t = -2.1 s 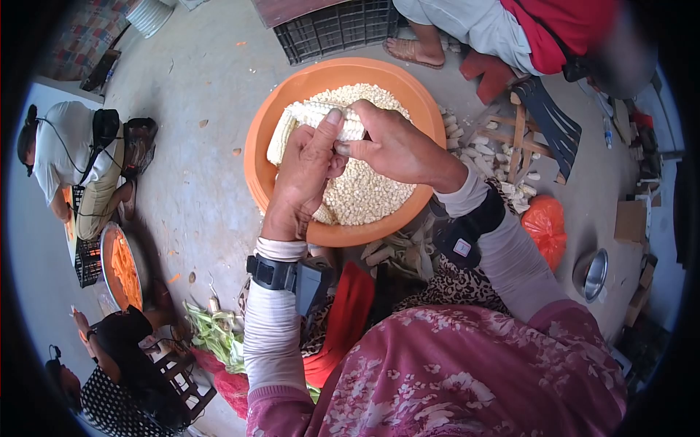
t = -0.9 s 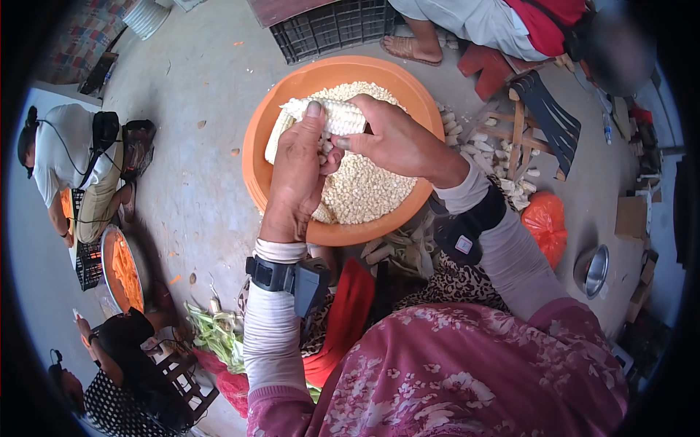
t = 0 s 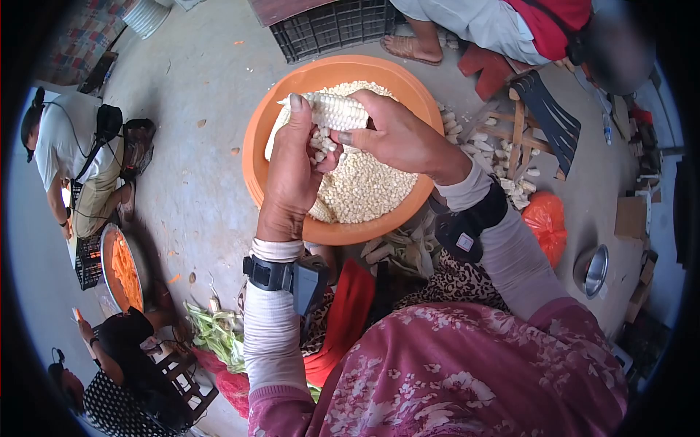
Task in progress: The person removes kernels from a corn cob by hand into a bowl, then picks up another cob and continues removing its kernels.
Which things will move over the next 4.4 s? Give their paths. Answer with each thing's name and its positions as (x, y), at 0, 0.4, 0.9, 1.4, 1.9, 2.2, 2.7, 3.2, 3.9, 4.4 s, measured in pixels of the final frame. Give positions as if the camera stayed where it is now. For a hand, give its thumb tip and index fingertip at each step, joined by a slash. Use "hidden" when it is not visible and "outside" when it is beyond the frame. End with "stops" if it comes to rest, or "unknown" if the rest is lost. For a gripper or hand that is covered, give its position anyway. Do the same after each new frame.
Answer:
partly shelled white corn cob: (330, 111) (331, 111) (330, 105) (332, 107) (335, 102) (337, 126) (352, 129) stops
left hand: (306, 100)/(333, 117) (316, 105)/(332, 125) (335, 117)/(338, 112) (309, 100)/(327, 106) (292, 111)/(316, 108) (312, 103)/(351, 128) (327, 105)/(363, 136) (324, 105)/(363, 135) (324, 106)/(362, 132) (323, 104)/(363, 128)
right hand: (338, 133)/(343, 116) (341, 134)/(342, 114) (346, 124)/(344, 103) (354, 129)/(340, 102) (373, 73)/(352, 84) (364, 81)/(350, 106) (379, 64)/(350, 103) (371, 71)/(341, 93) (359, 79)/(356, 106) (366, 72)/(354, 101)

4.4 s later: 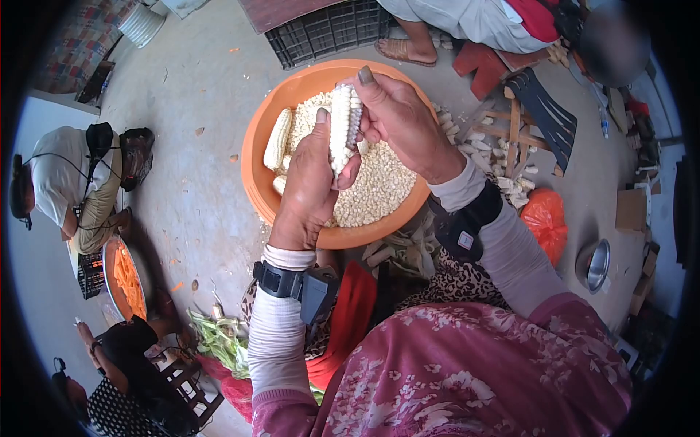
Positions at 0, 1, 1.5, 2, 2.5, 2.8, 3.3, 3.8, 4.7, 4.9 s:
partly shelled white corn cob: (345, 129) (346, 130) (346, 128) (340, 126) (344, 128) (340, 126) (335, 123) (337, 124) (336, 114) (335, 113)
left hand: (318, 110)/(358, 132) (321, 112)/(358, 134) (319, 107)/(355, 132) (316, 108)/(352, 132) (320, 109)/(354, 132) (319, 108)/(352, 130) (310, 108)/(347, 130) (313, 111)/(346, 130) (312, 106)/(344, 126) (313, 106)/(346, 120)
right hand: (359, 77)/(349, 106) (357, 85)/(348, 103) (363, 73)/(350, 102) (358, 85)/(335, 94) (352, 89)/(337, 100) (351, 94)/(334, 96) (354, 94)/(330, 90) (352, 93)/(334, 95) (352, 106)/(332, 90) (339, 105)/(323, 82)

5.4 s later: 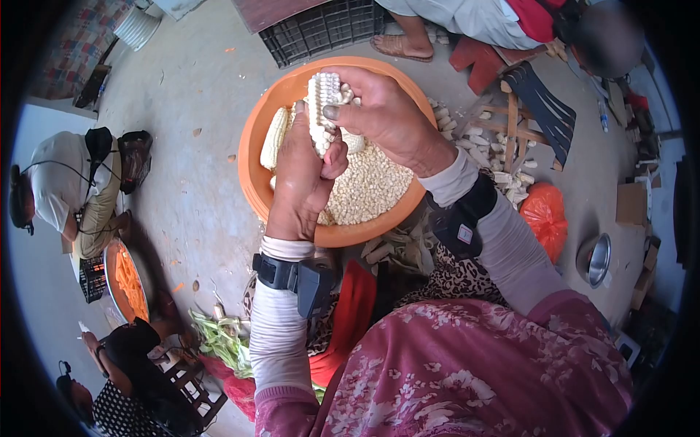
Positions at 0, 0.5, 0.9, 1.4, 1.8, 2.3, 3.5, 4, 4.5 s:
partly shelled white corn cob: (323, 113) (319, 112) (323, 109) (323, 102) (330, 100) (321, 110) (318, 102) (302, 111) (300, 120)
left hand: (302, 105)/(335, 118) (299, 107)/(332, 114) (301, 102)/(330, 100) (305, 101)/(332, 106) (287, 103)/(308, 124) (297, 98)/(313, 122) (206, 168)/(209, 171) (197, 224)/(193, 216) (203, 156)/(221, 159)
right hand: (329, 113)/(312, 81) (353, 97)/(336, 78) (343, 105)/(330, 102) (324, 126)/(318, 103) (346, 121)/(333, 95) (338, 133)/(330, 101) (327, 123)/(323, 111) (313, 132)/(308, 119) (313, 140)/(308, 125)

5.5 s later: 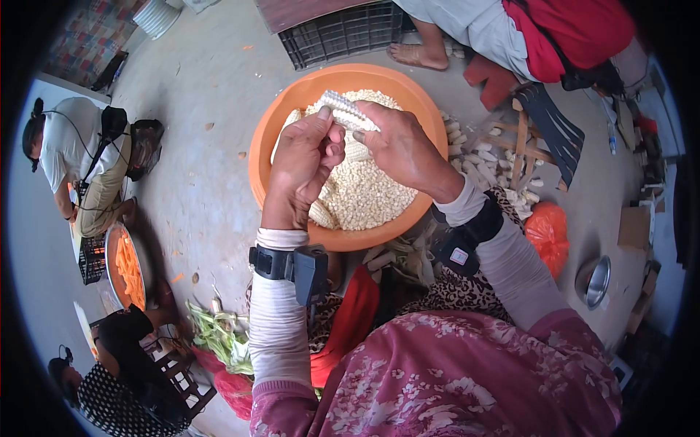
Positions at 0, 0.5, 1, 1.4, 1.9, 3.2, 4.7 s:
partly shelled white corn cob: (346, 114) (341, 118) (335, 120) (340, 117) (341, 118) (339, 125) (327, 129)
left hand: (324, 107)/(333, 125) (332, 113)/(337, 127) (339, 119)/(342, 130) (337, 118)/(339, 126) (348, 127)/(347, 128) (320, 108)/(333, 122) (303, 109)/(317, 118)
right hand: (365, 135)/(363, 117) (357, 139)/(356, 123) (353, 142)/(356, 131) (357, 140)/(351, 122) (361, 148)/(350, 132) (350, 143)/(345, 132) (356, 108)/(350, 125)

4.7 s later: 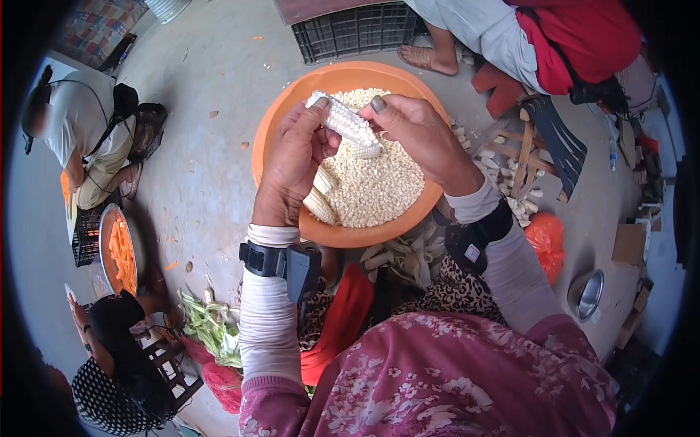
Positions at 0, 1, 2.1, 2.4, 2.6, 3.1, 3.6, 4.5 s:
partly shelled white corn cob: (343, 121) (347, 123) (350, 119) (349, 117) (346, 120) (360, 128) (357, 130) (350, 130)
left hand: (321, 99)/(334, 110) (366, 127)/(361, 120) (364, 133)/(355, 111) (361, 128)/(358, 111) (359, 130)/(352, 112) (370, 139)/(360, 114) (369, 140)/(356, 117) (364, 138)/(352, 120)
right hand: (375, 102)/(365, 120) (366, 116)/(365, 118) (369, 116)/(361, 113) (373, 119)/(362, 116) (371, 111)/(362, 119) (383, 92)/(373, 119) (375, 104)/(374, 126) (368, 111)/(373, 130)

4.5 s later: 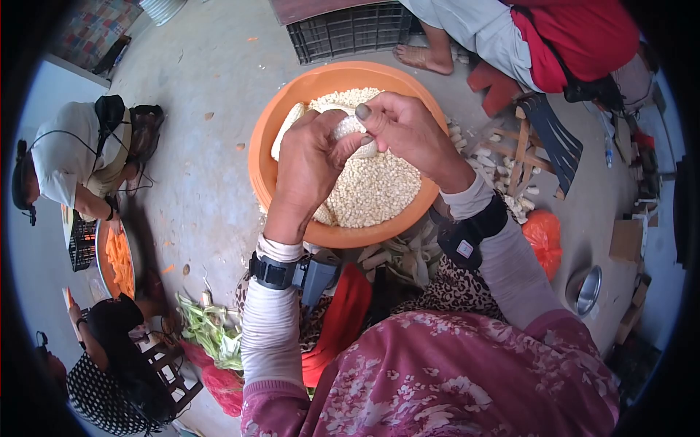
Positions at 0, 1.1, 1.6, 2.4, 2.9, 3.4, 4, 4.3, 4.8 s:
partly shelled white corn cob: (348, 129) (359, 138) (368, 148) hidden hidden hidden hidden hidden hidden
short white corn cob: (365, 150) (365, 150) (365, 150) (365, 150) (351, 148) (353, 148) (350, 127) (301, 129) (335, 98)
left hand: (362, 137)/(350, 119) (367, 152)/(353, 128) (375, 163)/(363, 141) (347, 156)/(343, 156) (398, 227)/(397, 222) (398, 233)/(398, 225) (365, 194)/(352, 191) (359, 147)/(353, 120) (377, 117)/(360, 111)
right hand: (366, 110)/(371, 129) (376, 118)/(374, 117) (401, 102)/(394, 95) (385, 128)/(382, 127) (371, 161)/(367, 138) (364, 162)/(367, 139) (397, 126)/(391, 114) (409, 126)/(390, 83) (400, 74)/(366, 73)

